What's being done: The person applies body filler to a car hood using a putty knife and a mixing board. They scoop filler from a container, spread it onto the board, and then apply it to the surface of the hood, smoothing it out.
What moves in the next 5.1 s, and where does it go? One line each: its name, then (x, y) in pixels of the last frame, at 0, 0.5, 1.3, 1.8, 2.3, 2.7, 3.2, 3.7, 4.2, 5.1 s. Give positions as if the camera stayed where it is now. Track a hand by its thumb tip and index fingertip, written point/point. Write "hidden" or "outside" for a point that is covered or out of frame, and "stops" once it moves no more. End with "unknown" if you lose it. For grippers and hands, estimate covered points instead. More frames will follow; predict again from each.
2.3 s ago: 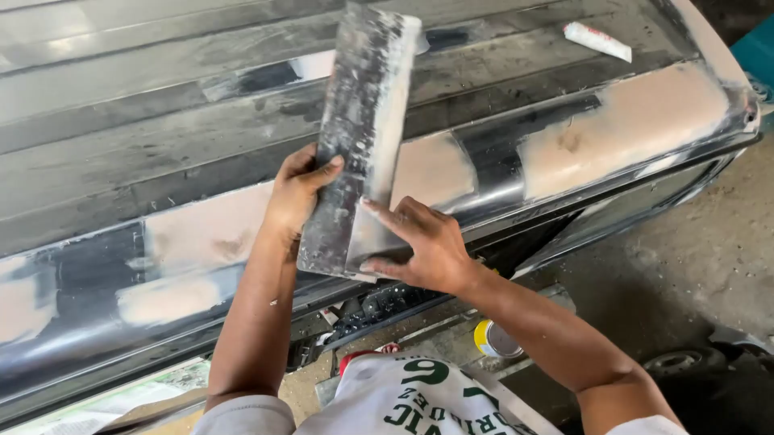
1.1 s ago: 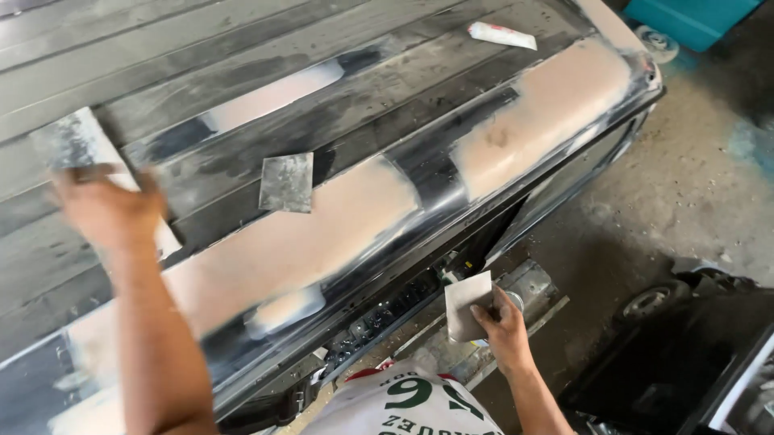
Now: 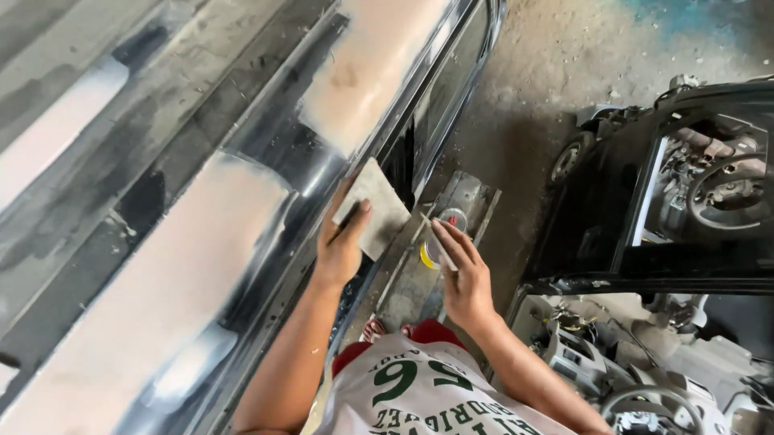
small square metal putty spreader: (444, 248) (443, 209) (370, 264) (340, 258) (350, 252) (364, 256) (384, 241) (359, 256) (366, 258) (456, 255)
small square metal putty spreader: (373, 209) (395, 252) (365, 244) (319, 245) (328, 241) (349, 245) (355, 246) (362, 236) (339, 241) (368, 253)
left hand: (372, 201)/(367, 173) (397, 262)/(398, 246) (367, 256)/(369, 259) (325, 256)/(328, 256) (339, 259)/(329, 254) (355, 258)/(358, 251) (355, 252)/(360, 242) (360, 256)/(369, 260) (334, 263)/(334, 260) (366, 257)/(363, 250)
right hand: (446, 255)/(435, 224) (446, 201)/(459, 177) (376, 248)/(375, 251) (376, 266)/(375, 272) (378, 263)/(371, 260) (374, 258)/(366, 252) (394, 243)/(386, 241) (363, 255)/(366, 264) (373, 261)/(372, 266) (458, 255)/(464, 257)

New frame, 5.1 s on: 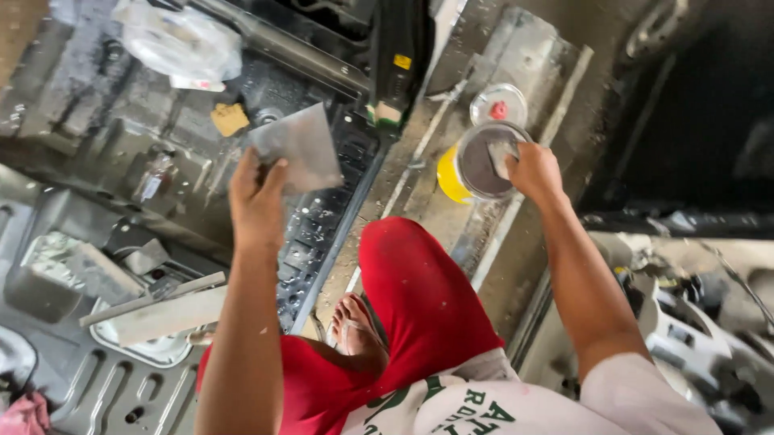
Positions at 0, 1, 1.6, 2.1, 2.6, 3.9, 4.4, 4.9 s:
small square metal putty spreader: (503, 157) (517, 143) (607, 130) (539, 150) (482, 160) (2, 328) (118, 275) (330, 162)
small square metal putty spreader: (296, 150) (319, 135) (470, 111) (480, 141) (434, 168) (60, 315) (177, 344) (336, 236)
left hand: (291, 159)/(279, 141) (291, 120)/(284, 111) (474, 109)/(472, 91) (466, 118)/(477, 86) (410, 150)/(414, 114) (12, 337)/(8, 334) (119, 355)/(99, 303) (316, 215)/(331, 226)
right hand: (507, 158)/(520, 161) (527, 152)/(535, 151) (619, 144)/(616, 133) (569, 192)/(545, 170) (509, 193)/(480, 174) (340, 251)/(319, 219) (345, 219)/(324, 203) (393, 158)/(379, 154)

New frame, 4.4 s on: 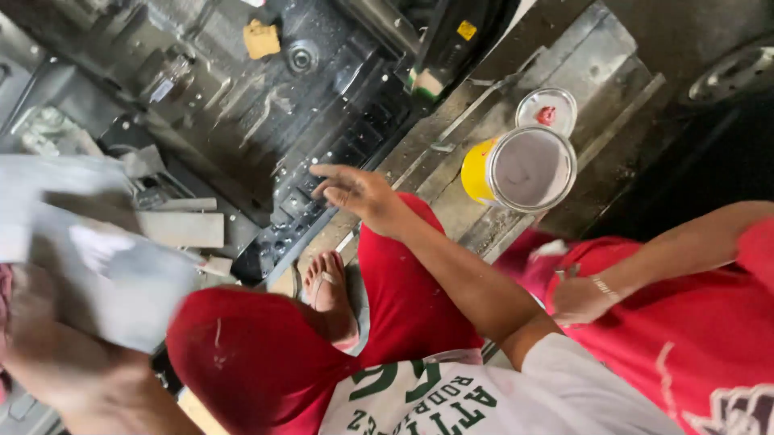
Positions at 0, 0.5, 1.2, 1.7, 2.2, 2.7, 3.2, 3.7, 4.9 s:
small square metal putty spreader: (60, 187) (330, 128) (528, 166) (539, 170) (700, 249) (623, 227) (518, 141) (385, 124) (431, 171)
small square metal putty spreader: (111, 275) (307, 212) (349, 162) (375, 154) (537, 158) (564, 178) (427, 134) (343, 183) (319, 190)
left hand: (40, 274)/(35, 212) (291, 184)/(306, 199) (331, 157)/(358, 141) (367, 161)/(387, 134) (520, 137)/(533, 126) (537, 144)/(585, 113) (391, 151)/(414, 96) (361, 241)/(364, 177) (279, 166)/(280, 138)
right hand: (326, 194)/(311, 169) (397, 143)/(385, 134) (527, 177)/(529, 161) (551, 182)/(556, 163) (699, 254)/(696, 236) (620, 253)/(624, 229) (519, 157)/(527, 148) (383, 171)/(383, 125) (438, 184)/(447, 186)

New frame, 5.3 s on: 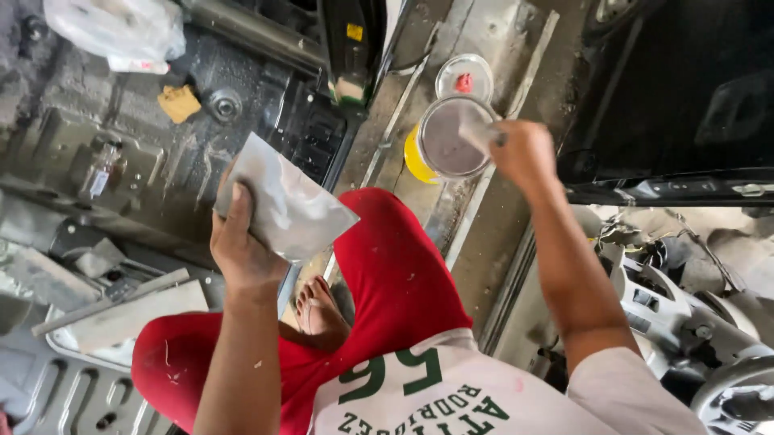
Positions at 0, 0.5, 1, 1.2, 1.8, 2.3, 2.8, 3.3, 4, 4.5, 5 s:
small square metal putty spreader: (479, 134) (459, 141) (542, 111) (593, 138) (488, 124) (413, 146) (405, 214) (423, 137) (405, 163) (373, 157) (372, 205)
small square metal putty spreader: (288, 199) (300, 197) (418, 95) (462, 123) (416, 152) (373, 177) (335, 211) (381, 246) (265, 195) (335, 196) (311, 218)
left hand: (241, 183)/(237, 161) (257, 184)/(256, 156) (416, 105)/(422, 69) (442, 108)/(457, 78) (417, 180)/(436, 120) (394, 227)/(384, 170) (314, 211)/(314, 159) (347, 207)/(365, 206) (234, 188)/(250, 152) (361, 231)/(342, 181) (282, 208)/(314, 219)
right hand: (490, 143)/(493, 126) (457, 140)/(461, 134) (557, 123)/(546, 109) (591, 150)/(586, 126) (496, 147)/(498, 129) (412, 177)/(416, 139) (398, 230)/(393, 210) (419, 143)/(404, 88) (416, 159)/(413, 140) (375, 151)/(371, 149) (372, 226)/(358, 210)

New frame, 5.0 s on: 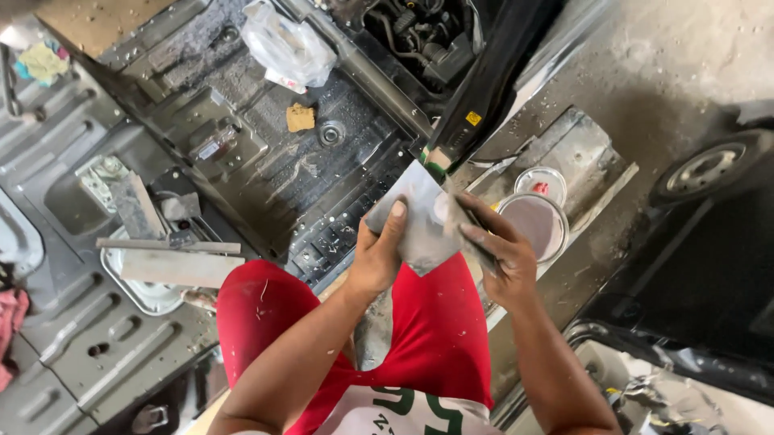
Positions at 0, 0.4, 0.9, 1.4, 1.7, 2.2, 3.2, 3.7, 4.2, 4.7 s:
small square metal putty spreader: (469, 230) (526, 174) (409, 146) outside (10, 281) hidden hidden hidden hidden hidden
small square metal putty spreader: (417, 220) (461, 258) (360, 228) (94, 373) (116, 365) hidden hidden hidden hidden hidden
left hand: (401, 203)/(418, 223) (442, 220)/(458, 221) (352, 240)/(363, 202) (41, 379)/(80, 346) (58, 363)/(99, 340) unknown
right hand: (462, 246)/(456, 230) (521, 177)/(524, 136) (418, 151)/(404, 114) (205, 212)/(206, 216) (224, 259)/(193, 232) (351, 189)/(331, 154) unknown

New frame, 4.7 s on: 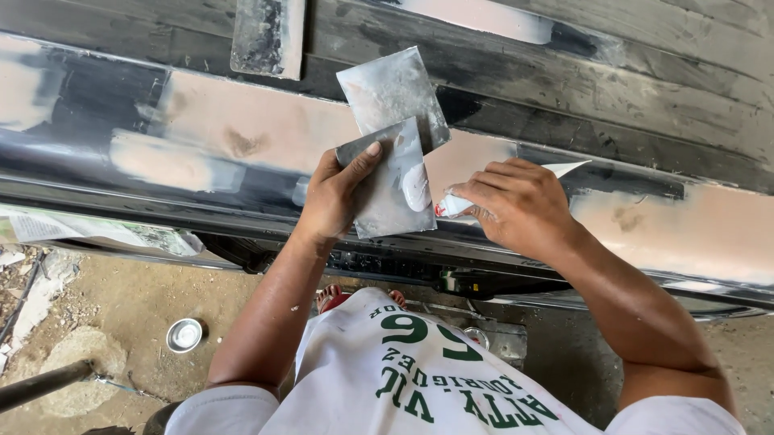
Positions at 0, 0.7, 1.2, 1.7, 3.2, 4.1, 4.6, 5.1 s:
small square metal putty spreader: (391, 97) (401, 102) (407, 107) (408, 106) (436, 146) (555, 281) (605, 327) (612, 314)
small square metal putty spreader: (388, 179) (394, 183) (399, 185) (399, 184) (419, 223) (476, 298) (570, 258) (544, 328)
white hardener tube with red tip: (496, 192) (507, 194) (511, 197) (512, 196) (672, 124) stops
left hand: (388, 140)/(390, 159) (397, 144)/(395, 161) (401, 147)/(403, 170) (405, 145)/(407, 167) (404, 212)/(405, 186) (489, 284)/(499, 286) (551, 244)/(580, 238) (546, 299)/(570, 286)
right hand: (453, 206)/(458, 197) (460, 206)/(465, 204) (464, 205)/(467, 207) (465, 202)/(469, 208) (698, 380)/(658, 344) (571, 307)/(550, 294) (632, 338)/(631, 331) (617, 315)/(611, 313)

